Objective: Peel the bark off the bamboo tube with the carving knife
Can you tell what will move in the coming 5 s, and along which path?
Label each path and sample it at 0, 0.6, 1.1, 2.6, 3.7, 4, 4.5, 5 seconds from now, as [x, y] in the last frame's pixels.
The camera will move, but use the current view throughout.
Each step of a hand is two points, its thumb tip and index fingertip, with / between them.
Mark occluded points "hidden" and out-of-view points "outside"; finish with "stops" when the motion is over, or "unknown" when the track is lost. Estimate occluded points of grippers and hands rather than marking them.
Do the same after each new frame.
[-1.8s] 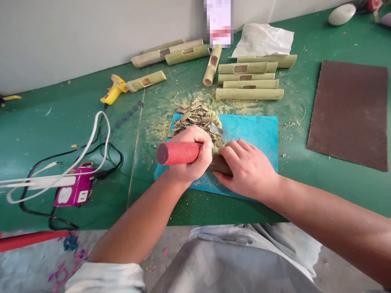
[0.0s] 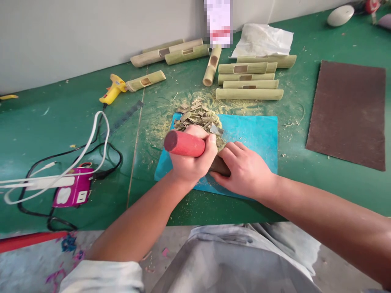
red-handled carving knife: [191, 146] [185, 143] [189, 143] [184, 137] [177, 137] [177, 143] [183, 144] [188, 143]
left hand: [213, 137]/[211, 147] [211, 133]/[207, 143] [206, 133]/[203, 147] [209, 129]/[206, 141] [194, 127]/[197, 132] [198, 133]/[194, 130] [209, 141]/[198, 135] [213, 137]/[209, 142]

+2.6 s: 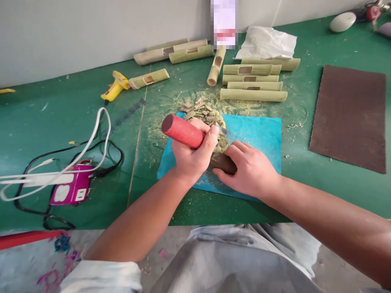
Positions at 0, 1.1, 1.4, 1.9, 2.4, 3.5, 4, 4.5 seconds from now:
red-handled carving knife: [190, 136] [184, 135] [184, 141] [190, 143] [194, 141] [184, 135] [193, 136] [195, 136]
left hand: [216, 128]/[212, 140] [202, 126]/[204, 131] [206, 132]/[201, 128] [216, 140]/[205, 134] [219, 136]/[215, 141] [210, 127]/[208, 142] [217, 125]/[214, 137] [213, 128]/[209, 144]

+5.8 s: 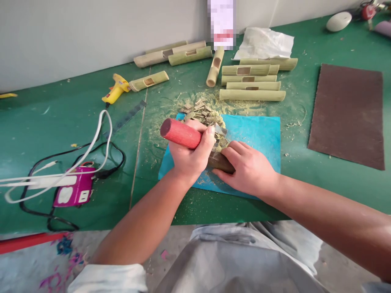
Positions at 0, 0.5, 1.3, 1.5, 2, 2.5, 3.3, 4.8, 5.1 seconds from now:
red-handled carving knife: [188, 138] [191, 138] [191, 133] [189, 133] [205, 138] [191, 135] [192, 134] [195, 143] [198, 140]

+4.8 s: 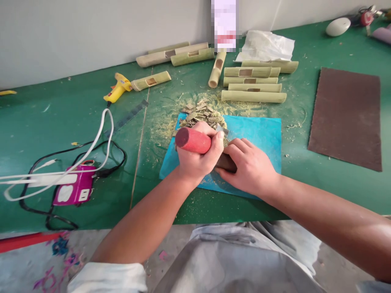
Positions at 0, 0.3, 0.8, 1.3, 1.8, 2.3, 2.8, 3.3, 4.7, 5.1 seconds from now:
red-handled carving knife: [199, 142] [200, 140] [192, 138] [191, 138] [189, 140] [180, 146] [191, 142] [194, 140] [194, 136] [196, 134]
left hand: [221, 133]/[217, 143] [214, 130]/[209, 144] [216, 128]/[213, 139] [216, 130]/[211, 147] [213, 129]/[211, 140] [208, 130]/[206, 142] [216, 130]/[212, 141] [216, 130]/[214, 139] [217, 126]/[214, 138] [214, 131]/[209, 145]
right hand: [219, 165]/[223, 160] [218, 166]/[223, 161] [219, 167]/[223, 160] [217, 167]/[222, 162] [219, 167]/[224, 160] [219, 163]/[218, 148] [219, 163]/[219, 150] [220, 165]/[222, 157] [215, 166]/[224, 159] [215, 167]/[223, 161]

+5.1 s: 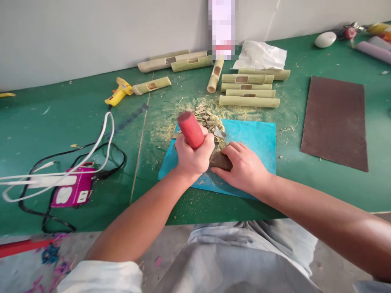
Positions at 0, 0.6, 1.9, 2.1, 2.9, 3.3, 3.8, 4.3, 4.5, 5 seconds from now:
red-handled carving knife: [195, 137] [195, 140] [204, 148] [189, 138] [201, 142] [194, 138] [191, 144] [192, 149] [194, 147] [192, 136]
left hand: [212, 134]/[208, 147] [215, 131]/[212, 143] [222, 137]/[216, 149] [212, 132]/[209, 146] [219, 136]/[215, 150] [216, 129]/[213, 142] [212, 135]/[209, 144] [214, 139]/[212, 147] [216, 137]/[214, 144] [215, 132]/[209, 146]

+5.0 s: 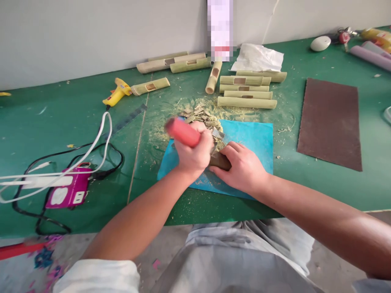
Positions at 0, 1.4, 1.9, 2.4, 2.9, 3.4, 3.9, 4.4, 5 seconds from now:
red-handled carving knife: [190, 137] [191, 143] [186, 135] [185, 137] [193, 142] [186, 136] [194, 137] [192, 140] [159, 126]
left hand: [212, 133]/[206, 146] [210, 136]/[208, 138] [205, 132]/[202, 144] [205, 125]/[203, 137] [215, 132]/[211, 144] [207, 124]/[204, 137] [210, 131]/[205, 144] [214, 131]/[208, 145] [179, 110]/[182, 128]

